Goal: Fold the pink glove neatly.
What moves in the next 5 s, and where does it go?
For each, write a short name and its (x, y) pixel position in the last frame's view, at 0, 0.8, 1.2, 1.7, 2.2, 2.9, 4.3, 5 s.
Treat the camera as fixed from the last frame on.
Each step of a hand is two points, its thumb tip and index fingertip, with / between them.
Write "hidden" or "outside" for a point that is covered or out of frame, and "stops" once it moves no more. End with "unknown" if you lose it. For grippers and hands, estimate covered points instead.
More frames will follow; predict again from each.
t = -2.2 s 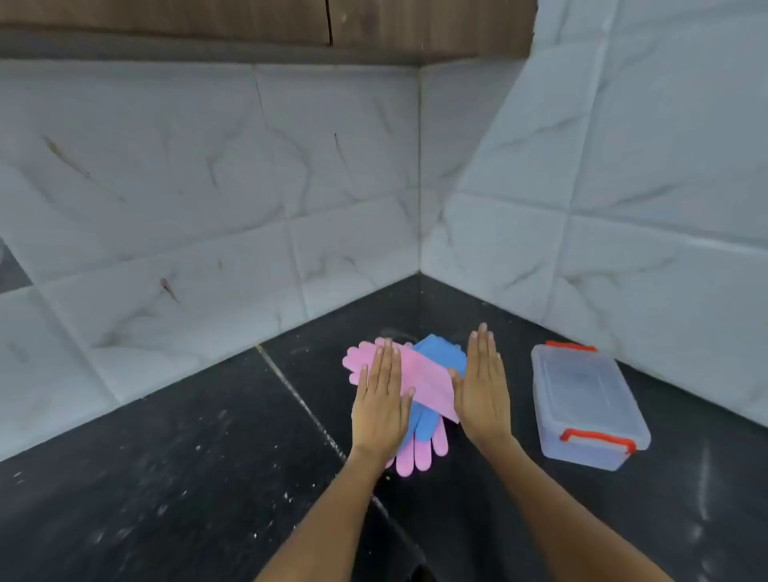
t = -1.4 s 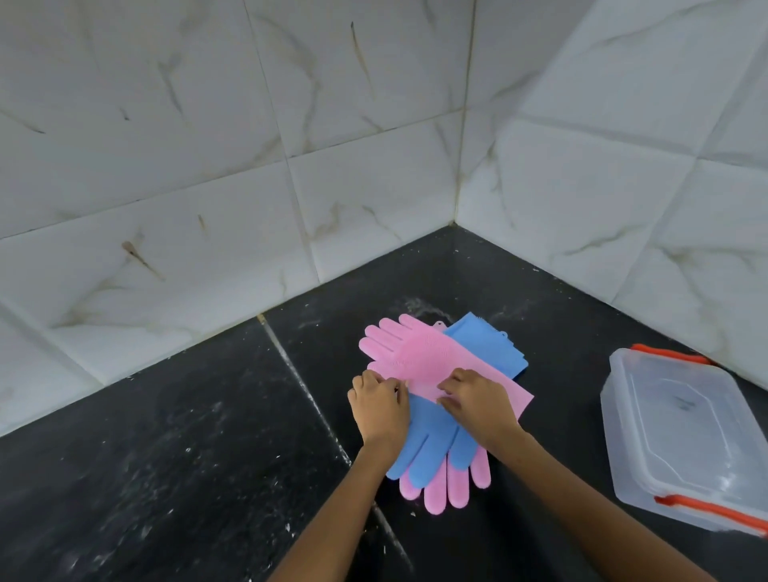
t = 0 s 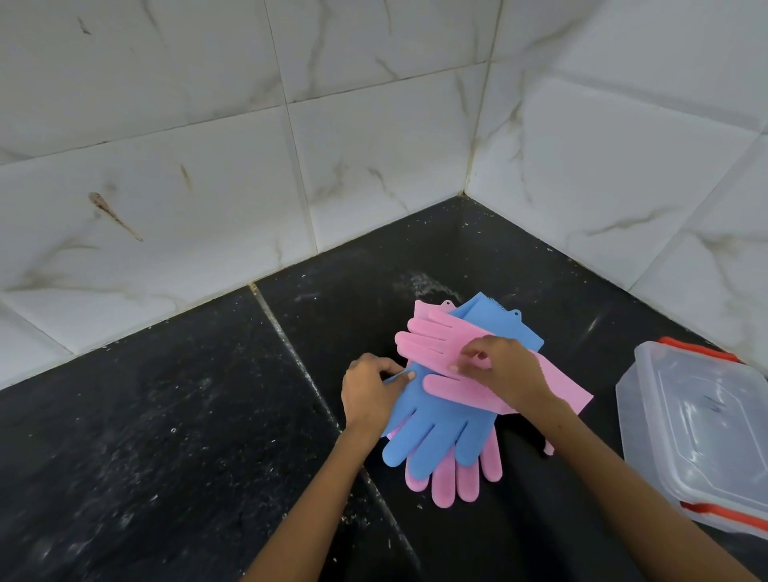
pink rubber glove: (494, 372) (524, 402) (524, 402) (524, 402) (524, 402) (519, 415) stops
blue rubber glove: (446, 408) (427, 380) (374, 351) (391, 337) (374, 339) (321, 360) stops
blue rubber glove: (502, 323) (502, 323) (502, 323) (502, 323) (502, 323) (474, 334) (388, 327) (367, 355)
left hand: (412, 370)/(407, 373) (408, 341)/(407, 338) (361, 293)/(360, 287) (367, 317)/(365, 309) (337, 344)/(348, 338) (419, 334)/(418, 323) (344, 255)/(349, 257) (342, 327)/(340, 318)
right hand: (455, 362)/(463, 356) (447, 335)/(431, 312) (410, 332)/(410, 325) (439, 337)/(446, 345) (405, 347)/(411, 346) (479, 383)/(469, 382) (390, 307)/(392, 303) (416, 325)/(415, 334)

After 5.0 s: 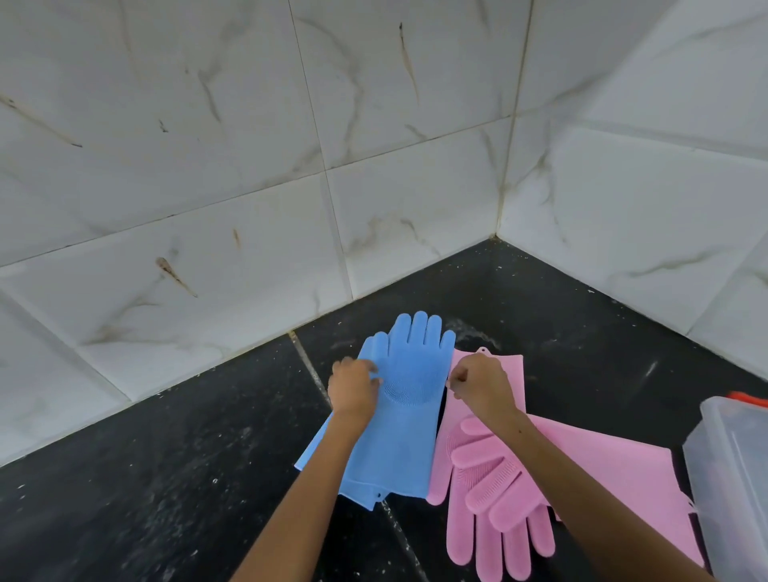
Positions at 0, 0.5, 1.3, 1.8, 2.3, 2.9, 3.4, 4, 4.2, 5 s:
pink rubber glove: (574, 474) (574, 474) (574, 474) (571, 473) (591, 443) (598, 449) stops
pink rubber glove: (474, 450) (474, 450) (474, 450) (474, 450) (500, 474) (490, 474) (400, 437) (485, 458) (481, 466) (449, 485)
blue rubber glove: (342, 438) (342, 438) (310, 415) (342, 419) stops
blue rubber glove: (402, 408) (385, 409) (351, 400) (352, 411) stops
left hand: (377, 376)/(374, 367) (349, 383)/(356, 375) (319, 370)/(319, 364) (448, 426)/(445, 419) (444, 438)/(442, 435) (431, 429)/(447, 436) (396, 374)/(399, 373) (444, 398)/(450, 398) (454, 456)/(444, 440) (422, 428)/(433, 416)
right hand: (451, 375)/(450, 384) (447, 383)/(443, 384) (456, 388)/(451, 388) (554, 426)/(546, 407) (595, 404)/(594, 404) (475, 411)/(451, 393) (452, 397)/(447, 390) (539, 475)/(543, 486) (513, 462)/(525, 479) (521, 443)/(515, 440)

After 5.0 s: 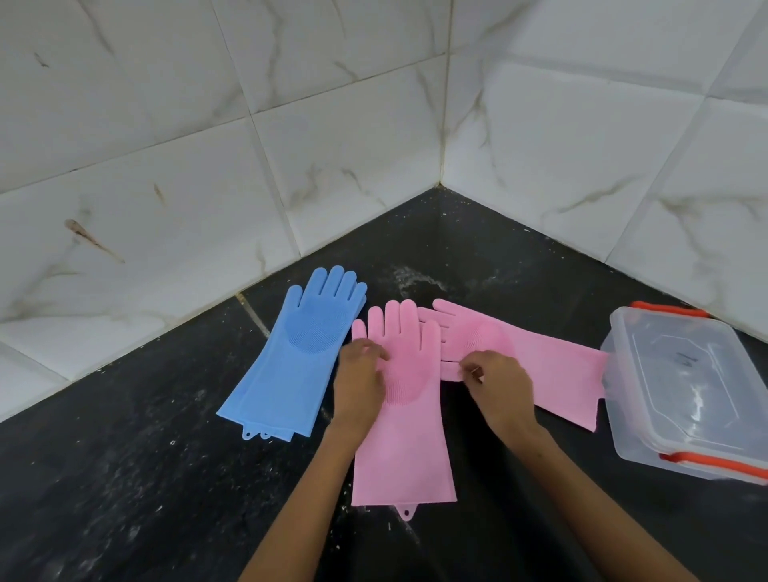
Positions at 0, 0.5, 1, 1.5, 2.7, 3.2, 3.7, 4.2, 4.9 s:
pink rubber glove: (522, 364) (524, 375) (496, 421) (506, 407) (503, 405) (519, 405) stops
pink rubber glove: (402, 410) (403, 406) (403, 406) (403, 406) (401, 406) (420, 407) stops
left hand: (376, 365)/(386, 354) (433, 389)/(421, 348) (429, 389)/(418, 349) (435, 385)/(424, 346) (436, 359)/(425, 363) (451, 354)/(439, 357) (446, 379)/(440, 342) (445, 389)/(444, 352) (566, 360)/(546, 366)
right hand: (466, 368)/(461, 366) (469, 376)/(473, 382) (493, 345)/(496, 340) (493, 345)/(491, 334) (525, 358)/(530, 347) (550, 354)/(551, 347) (487, 375)/(501, 338) (488, 376)/(501, 341) (559, 410)/(568, 401)

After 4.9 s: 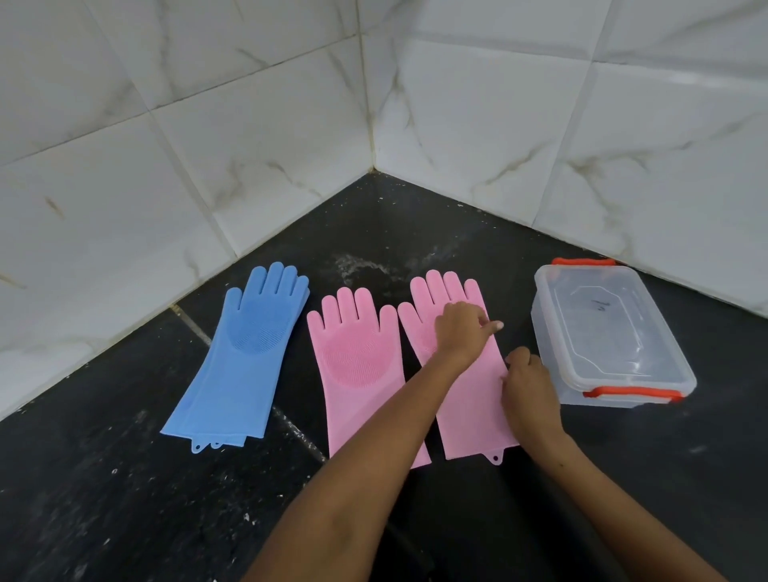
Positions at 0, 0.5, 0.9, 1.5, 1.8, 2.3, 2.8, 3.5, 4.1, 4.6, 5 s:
pink rubber glove: (466, 372) (472, 369) (376, 385) (370, 388) (371, 380) stops
left hand: (502, 321)/(486, 330) (475, 309)/(469, 320) (344, 327)/(341, 340) (327, 341)/(321, 341) (321, 336)/(319, 336) (337, 374)/(320, 364) (332, 390)/(330, 383) (320, 402)/(341, 382) (326, 396)/(335, 380) (318, 382)/(328, 373) (322, 383)/(328, 373)
right hand: (501, 368)/(508, 359) (492, 363)/(501, 346) (358, 387)/(359, 362) (398, 327)/(410, 314) (398, 306)/(396, 302) (398, 370)/(403, 362) (406, 394)/(410, 392) (416, 382)/(393, 371) (407, 372)/(396, 370) (409, 365)/(400, 364) (413, 376)/(400, 369)

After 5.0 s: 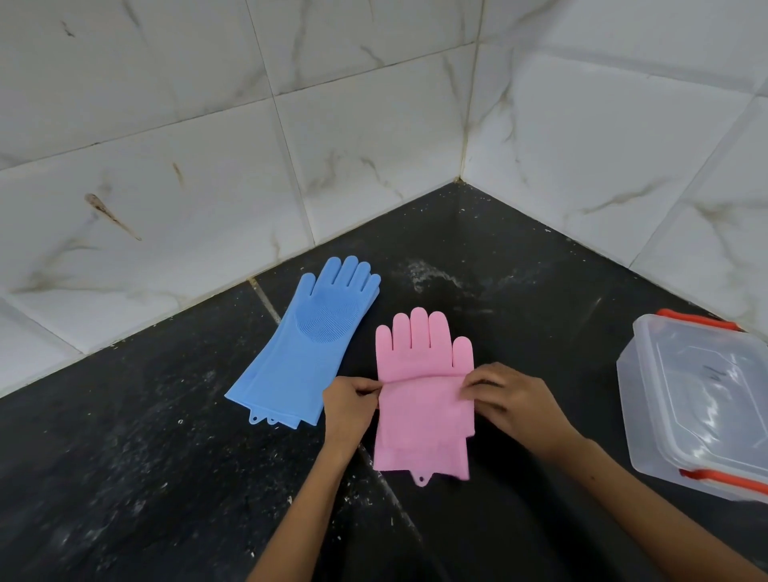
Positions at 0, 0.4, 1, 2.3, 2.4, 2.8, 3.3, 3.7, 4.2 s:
pink rubber glove: (425, 396) (430, 376) (428, 365) (422, 369) (424, 372) (458, 356) stops
pink rubber glove: (425, 400) (422, 372) (424, 367) (425, 371) (424, 374) (456, 358) stops
left hand: (377, 388)/(384, 378) (380, 390)/(384, 384) (387, 387)/(391, 385) (388, 388)/(372, 378) (391, 395)/(373, 388) (478, 382)/(469, 374) (450, 353)/(451, 319) (446, 350)/(448, 316) (420, 344)/(422, 318)
right hand: (475, 403)/(462, 393) (464, 349)/(464, 343) (457, 327)/(469, 315) (469, 400)/(473, 393) (471, 398)/(474, 393) (512, 337)/(502, 335) (464, 348)/(479, 320) (464, 352)/(479, 321) (496, 359)/(502, 337)

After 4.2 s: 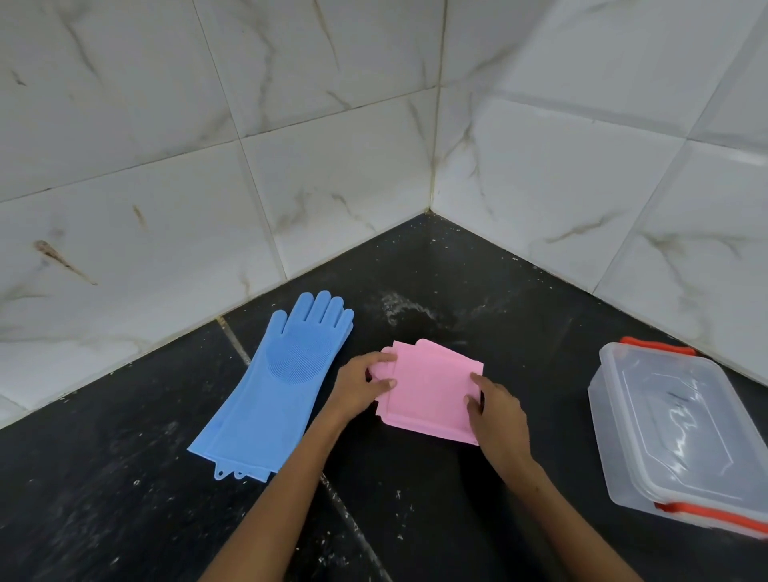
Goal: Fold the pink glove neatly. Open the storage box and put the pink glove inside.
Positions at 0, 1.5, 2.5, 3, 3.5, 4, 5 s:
pink rubber glove: (431, 389) (372, 403) (411, 400) stops
pink rubber glove: (431, 392) (372, 406) (410, 402) stops
clear plastic box with red latches: (676, 444) (676, 444) (591, 435) (552, 424) (544, 423) (542, 430) (542, 430)
clear plastic lid: (685, 430) (685, 430) (589, 414) (549, 406) (537, 404) (545, 411) (534, 411)
left hand: (395, 380)/(396, 353) (450, 393)/(454, 356) (554, 406)/(569, 366) (564, 402)/(557, 356) (552, 397)/(549, 355) (487, 361)/(485, 323) (492, 464)/(467, 331)
right hand: (472, 393)/(477, 369) (511, 378)/(532, 342) (619, 492)/(576, 452) (622, 406)/(639, 379) (639, 399)/(643, 382) (539, 376)/(551, 342) (521, 472)/(502, 361)

